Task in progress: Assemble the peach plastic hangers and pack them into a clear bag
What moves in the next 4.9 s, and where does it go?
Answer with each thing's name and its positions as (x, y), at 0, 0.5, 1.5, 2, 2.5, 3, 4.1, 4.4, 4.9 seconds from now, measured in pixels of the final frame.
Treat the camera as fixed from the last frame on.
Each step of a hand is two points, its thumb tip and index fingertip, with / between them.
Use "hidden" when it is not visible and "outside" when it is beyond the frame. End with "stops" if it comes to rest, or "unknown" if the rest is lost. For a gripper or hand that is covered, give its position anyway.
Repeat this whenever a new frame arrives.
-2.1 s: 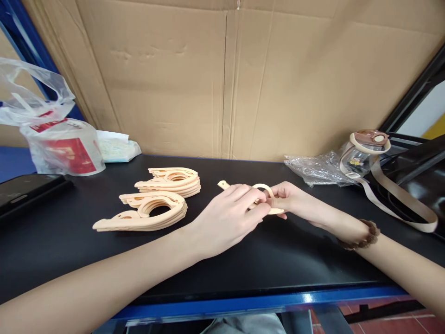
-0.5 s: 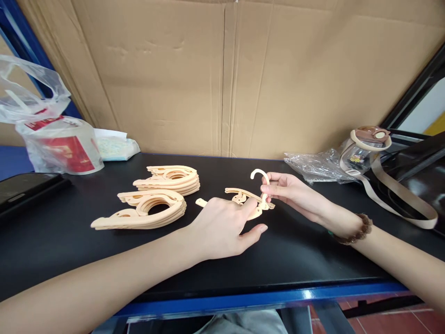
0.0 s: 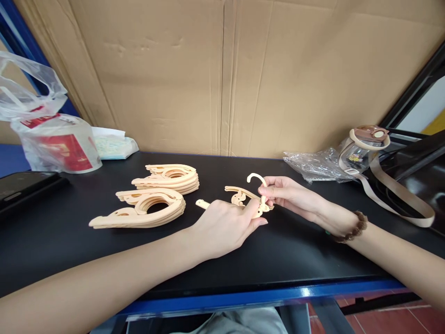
peach folding hanger: (256, 210) (258, 209) (243, 192) (235, 200) (235, 200) (233, 202) (231, 193) (235, 194) (245, 197)
peach hanger hook: (259, 179) (258, 181) (248, 170) (235, 167) (235, 169) (233, 172) hidden hidden hidden
peach hanger arm: (245, 192) (245, 192) (262, 196) (265, 196) (263, 195) (275, 172) (257, 191) (259, 192) (262, 196)
left hand: (263, 221)/(255, 207) (262, 220)/(256, 205) (258, 196)/(259, 199) (245, 186)/(251, 191) (243, 185)/(251, 188) (243, 187)/(248, 190) (239, 182)/(246, 183) (244, 185)/(250, 187) (254, 197)/(260, 197)
right hand: (260, 193)/(263, 196) (257, 195)/(266, 197) (267, 198)/(263, 204) (261, 194)/(263, 196) (260, 192)/(255, 197) (272, 168)/(269, 172) (259, 199)/(254, 201) (259, 200)/(249, 197) (263, 203)/(253, 200)

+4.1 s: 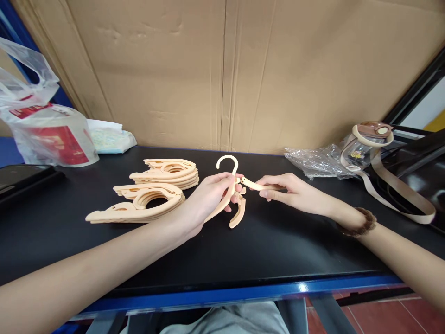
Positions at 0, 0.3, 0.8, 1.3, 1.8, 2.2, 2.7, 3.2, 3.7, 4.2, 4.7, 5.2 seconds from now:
peach folding hanger: (232, 188) (236, 190) (246, 193) (244, 194) (248, 197) (247, 196) (247, 195) (242, 180) (256, 161) (288, 170) (299, 172) (298, 172)
peach hanger arm: (259, 186) (260, 188) (263, 191) (264, 194) (265, 196) (265, 196) (264, 198) (261, 185) hidden hidden hidden hidden
peach hanger end clip: (238, 212) (238, 212) (238, 212) (238, 212) (238, 212) (238, 212) (238, 212) (238, 212) (238, 212) (238, 212) (240, 205) (239, 192)
left hand: (240, 177)/(246, 179) (245, 180)/(250, 183) (255, 193)/(261, 193) (249, 188)/(255, 184) (254, 192)/(261, 194) (254, 191)/(261, 195) (253, 194)/(258, 199) (243, 179)/(250, 174) (225, 181)/(237, 174) (244, 189)/(254, 190) (249, 212)/(241, 199) (232, 188)/(244, 190)
right hand: (260, 195)/(254, 197) (260, 196)/(250, 192) (264, 199)/(254, 195) (267, 202)/(255, 195) (268, 204)/(258, 198) (268, 204)/(259, 199) (269, 207)/(257, 201) (262, 193)/(259, 192) (269, 173)/(270, 170) (258, 190)/(246, 176) (266, 178)/(260, 175) (264, 180)/(259, 179)

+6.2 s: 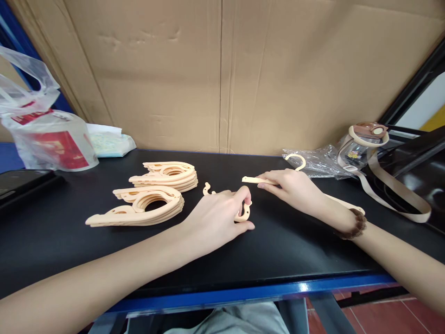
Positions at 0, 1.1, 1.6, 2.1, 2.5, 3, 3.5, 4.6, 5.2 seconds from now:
peach folding hanger: (293, 174) (292, 179) (291, 180) (287, 184) (285, 185) (282, 191) (281, 176) (271, 183) (259, 188)
peach hanger end clip: (244, 212) (236, 189) (237, 194) (239, 199) (239, 200) (241, 203) hidden hidden hidden
left hand: (250, 226)/(245, 208) (248, 191)/(232, 202) (249, 197)/(231, 207) (245, 201)/(232, 207) (242, 204)/(231, 207) (242, 208)/(232, 210) (235, 198)/(237, 196) (243, 185)/(248, 174) (219, 199)/(221, 196)
right hand: (261, 184)/(257, 183) (263, 192)/(257, 189) (261, 198)/(257, 195) (260, 200)/(255, 197) (260, 202)/(255, 201) (259, 206)/(258, 209) (263, 200)/(262, 188) (265, 196)/(257, 169) (256, 196)/(267, 196)

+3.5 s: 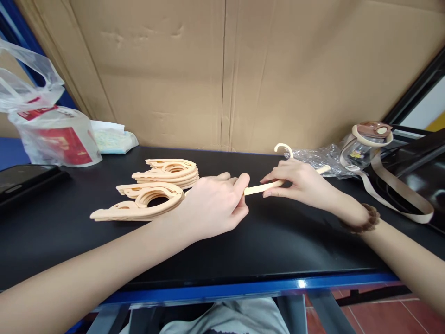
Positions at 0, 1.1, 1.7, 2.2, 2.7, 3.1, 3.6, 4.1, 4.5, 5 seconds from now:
peach folding hanger: (282, 173) (272, 180) (260, 186) (255, 192) (269, 199) (262, 207) (260, 209) (251, 204) (251, 201) (242, 194)
peach hanger end clip: hidden hidden (211, 182) (223, 179) (260, 180) (274, 168) (279, 163) (281, 158) (282, 158) (284, 166)
left hand: (236, 195)/(238, 193) (244, 182)/(249, 172) (219, 196)/(222, 193) (208, 187)/(220, 171) (255, 203)/(258, 183) (255, 206)/(252, 193) (258, 219)/(256, 201) (327, 225)/(316, 217) (329, 220)/(335, 230) (328, 233)/(311, 231)
right hand: (264, 197)/(263, 186) (265, 193)/(258, 167) (256, 193)/(268, 194) (250, 201)/(251, 194) (261, 173)/(260, 188) (274, 160)/(272, 172) (280, 154)/(278, 167) (285, 147)/(284, 161) (285, 148)/(284, 162) (281, 158)/(282, 165)

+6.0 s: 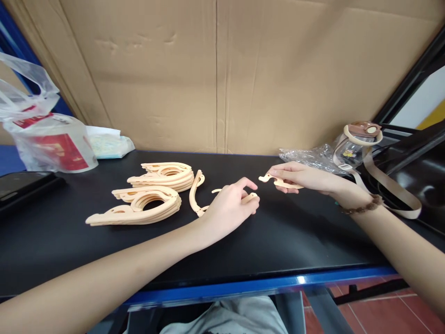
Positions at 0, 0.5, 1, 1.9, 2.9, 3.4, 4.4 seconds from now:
peach folding hanger: (207, 206) (208, 207) (209, 207) (211, 207) (214, 206) (238, 197) (240, 196)
peach hanger end clip: (280, 182) (278, 189) (271, 194) (272, 192) (282, 199) hidden hidden
left hand: (257, 200)/(259, 195) (262, 203)/(254, 210) (266, 199)/(261, 200) (268, 196)/(258, 200) (272, 210)/(263, 210) (253, 209)/(268, 201) (257, 208)/(260, 198)
right hand: (270, 173)/(270, 186) (269, 180)/(266, 200) (276, 202)/(270, 206) (272, 190)/(275, 205) (274, 219)/(278, 218) (281, 193)/(274, 194) (273, 205)/(267, 202)

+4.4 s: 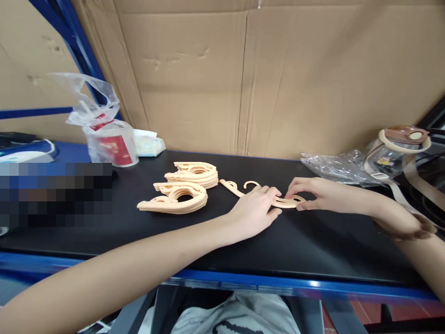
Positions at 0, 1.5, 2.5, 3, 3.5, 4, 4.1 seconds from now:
peach folding hanger: (261, 196) (275, 202) (172, 188) (178, 191) stops
left hand: (278, 209)/(281, 199) (286, 221)/(275, 197) (163, 203)/(176, 177) (169, 211)/(187, 181) (160, 211)/(161, 159) (154, 210)/(153, 191) (153, 213)/(151, 201)
right hand: (295, 207)/(288, 204) (288, 207)/(271, 186) (284, 196)/(278, 190) (284, 197)/(277, 190) (276, 199)/(269, 185) (216, 217)/(202, 188) (208, 213)/(197, 187)

